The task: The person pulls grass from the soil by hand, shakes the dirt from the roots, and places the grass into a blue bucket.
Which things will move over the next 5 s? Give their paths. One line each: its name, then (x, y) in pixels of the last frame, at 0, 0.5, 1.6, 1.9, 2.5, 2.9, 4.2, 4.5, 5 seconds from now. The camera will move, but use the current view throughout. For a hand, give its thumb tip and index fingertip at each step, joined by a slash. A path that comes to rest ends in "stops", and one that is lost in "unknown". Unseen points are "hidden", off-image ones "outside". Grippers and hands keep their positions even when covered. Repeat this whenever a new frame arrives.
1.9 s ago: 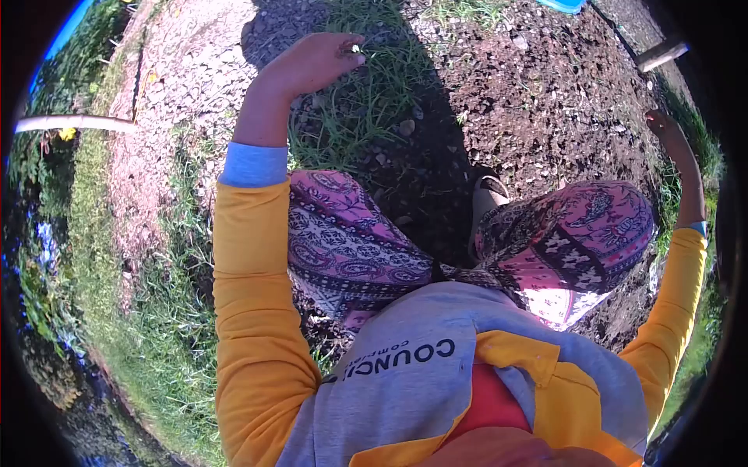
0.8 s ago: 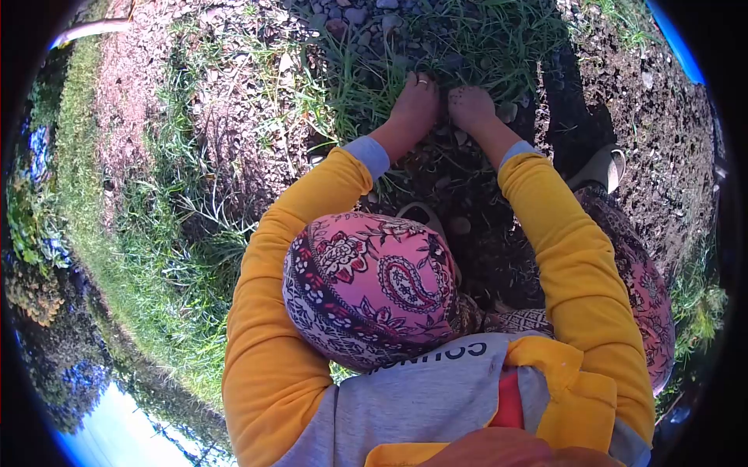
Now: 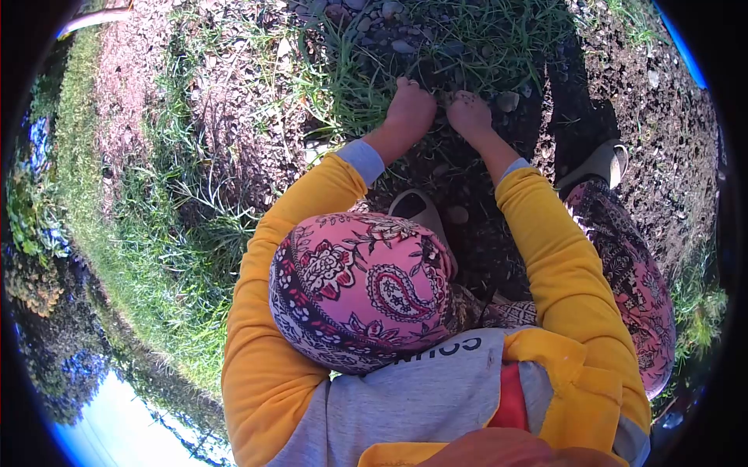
bunch of grass with roots: (416, 91) (408, 111) (415, 119) (415, 120) (414, 119) (403, 103) (436, 165) (439, 162) (431, 157)
left hand: (424, 111)/(420, 108) (419, 121)/(411, 122) (430, 131)/(418, 133) (427, 121)/(416, 121) (432, 115)/(430, 121) (410, 110)/(399, 102) (435, 187)/(444, 165) (433, 182)/(440, 161) (429, 176)/(433, 153)
right hand: (450, 97)/(453, 101) (450, 111)/(455, 116) (464, 120)/(468, 123) (459, 115)/(466, 117) (442, 132)/(443, 127) (478, 93)/(480, 88) (489, 142)/(491, 143) (488, 142)/(490, 140) (480, 133)/(486, 142)

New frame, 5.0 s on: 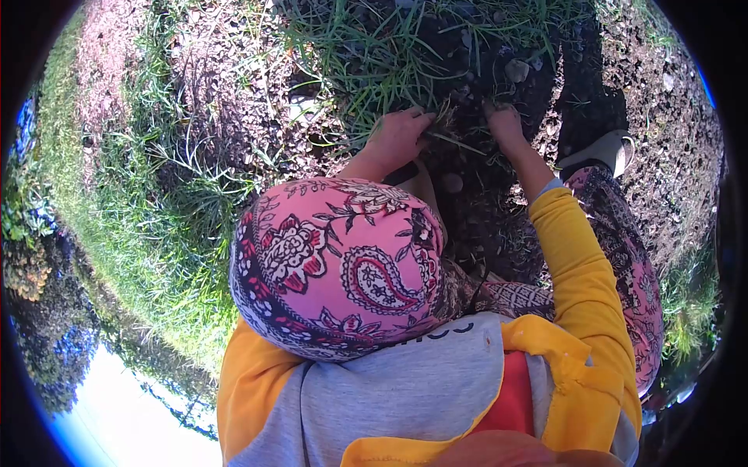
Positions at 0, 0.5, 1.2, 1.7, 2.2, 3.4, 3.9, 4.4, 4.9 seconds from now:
bunch of grass with roots: (430, 119) (422, 115) (448, 120) (442, 115) (435, 116) hidden hidden hidden (446, 84)
left hand: (425, 139)/(431, 115) (418, 135)/(425, 111) (436, 139)/(451, 122) (429, 130)/(443, 114) (421, 132)/(433, 113) (418, 81)/(413, 75) (419, 86)/(417, 81) (442, 125)/(447, 114) (445, 102)/(453, 84)
right hand: (483, 100)/(488, 110) (486, 104)/(486, 110) (488, 97)/(497, 99) (521, 118)/(522, 119) (480, 127)/(490, 126) (488, 142)/(489, 137) (519, 89)/(514, 75) (512, 115)/(515, 111) (503, 107)/(517, 106)

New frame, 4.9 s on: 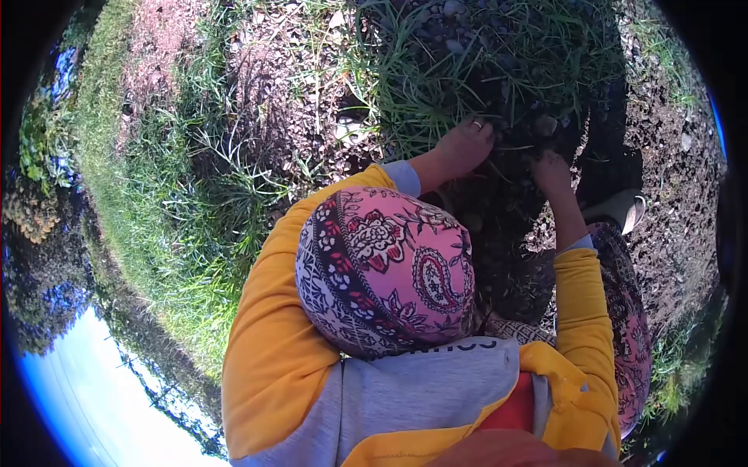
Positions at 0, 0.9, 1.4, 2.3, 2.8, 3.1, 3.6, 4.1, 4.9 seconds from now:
bunch of grass with roots: (482, 131) (427, 116) (404, 133) (457, 125) (456, 107) (435, 80) (423, 83) (424, 112) (455, 145)
left hand: (479, 148)/(488, 132) (436, 124)/(433, 122) (418, 144)/(416, 142) (459, 141)/(460, 128) (468, 118)/(471, 107) (451, 88)/(452, 75) (435, 88)/(430, 88) (428, 118)/(426, 116) (451, 151)/(451, 147)
right hand: (529, 158)/(542, 159) (538, 175)/(538, 173) (533, 170)/(535, 171) stops

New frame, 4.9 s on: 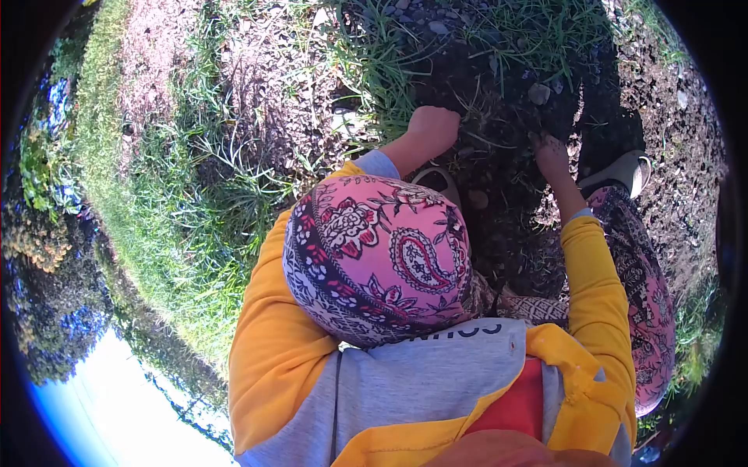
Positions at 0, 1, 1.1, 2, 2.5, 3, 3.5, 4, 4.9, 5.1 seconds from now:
bunch of grass with roots: (450, 121) (394, 124) (394, 121) (387, 121) (384, 136) (440, 79) (426, 108) (432, 107) (436, 103) (439, 102)
left hand: (446, 128)/(446, 124) (396, 128)/(399, 112) (392, 124)/(393, 106) (381, 124)/(380, 123) (380, 146)/(376, 141) (426, 110)/(415, 105) (428, 111)/(419, 102) (423, 115)/(419, 106) (427, 123)/(420, 110) (428, 121)/(421, 106)
right hand: (532, 138)/(540, 140) (531, 136)/(539, 139) (531, 135)/(539, 139) (533, 136)/(540, 137) (533, 135)/(540, 138) (533, 134)/(538, 137) (533, 135)/(540, 140) (492, 94)/(491, 88) (506, 81)/(509, 79) (530, 92)/(531, 88)

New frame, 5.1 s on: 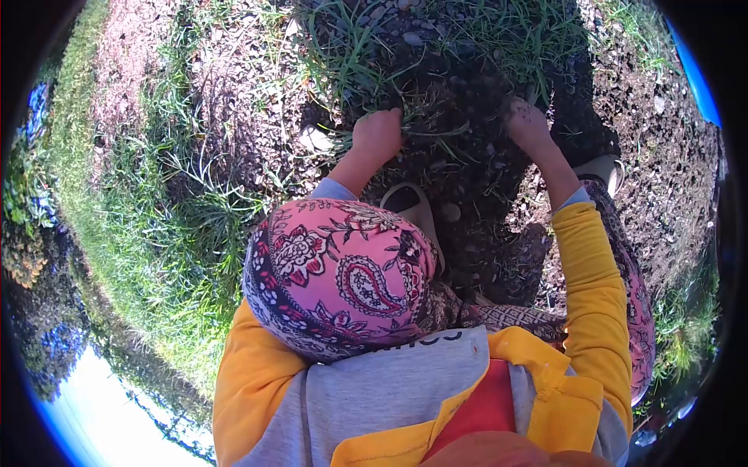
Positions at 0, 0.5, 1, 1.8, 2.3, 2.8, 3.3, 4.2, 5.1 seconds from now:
bunch of grass with roots: (411, 117) (408, 123) (418, 127) (412, 121) (386, 103) (387, 102) (402, 105) (402, 111) (442, 110)
left hand: (400, 136)/(393, 121) (399, 141)/(394, 126) (405, 138)/(407, 132) (408, 128)/(410, 122) (370, 103)/(366, 92) (369, 112)/(365, 106) (389, 131)/(385, 117) (392, 121)/(379, 113) (446, 170)/(435, 131)
right hand: (505, 105)/(506, 101) (452, 76)/(451, 74) (450, 58)/(452, 57) (446, 78)/(450, 77) (492, 112)/(494, 103) (504, 112)/(510, 109) (522, 123)/(528, 120) (517, 113)/(521, 108) (441, 120)/(437, 125)

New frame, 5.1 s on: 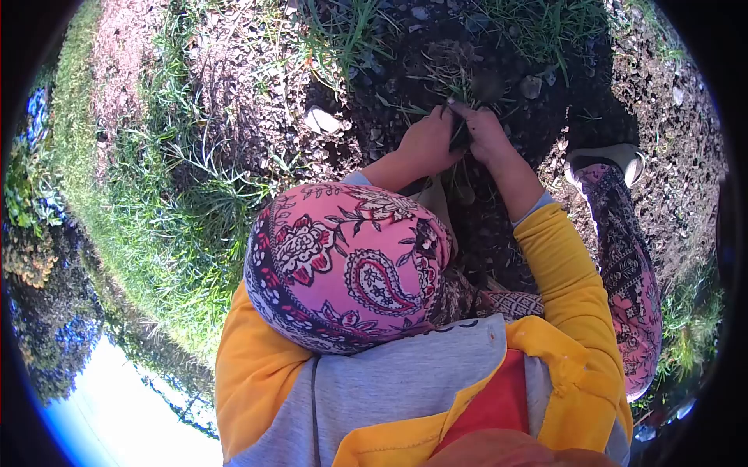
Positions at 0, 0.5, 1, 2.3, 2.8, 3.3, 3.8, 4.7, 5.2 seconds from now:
bunch of grass with roots: (456, 89) (560, 43) (522, 87) (510, 88) hidden hidden hidden hidden hidden
green grass tuft: hidden hidden hidden (528, 15) (528, 15) (528, 15) (528, 15) (516, 6) (512, 28)
left hand: (461, 153)/(449, 111) (444, 137)/(445, 114) (425, 128)/(426, 119) (430, 138)/(427, 124) (422, 130)/(422, 113) (417, 111)/(417, 86) (415, 115)/(413, 94) (425, 111)/(423, 89) (429, 107)/(428, 89)
right hand: (455, 99)/(450, 105) (554, 80)/(546, 62) (526, 111)/(534, 106) (505, 110)/(518, 106) (704, 244)/(708, 241) (706, 242)/(710, 234) (482, 33)/(474, 9) (510, 18)/(511, 16) (511, 42)/(513, 44)

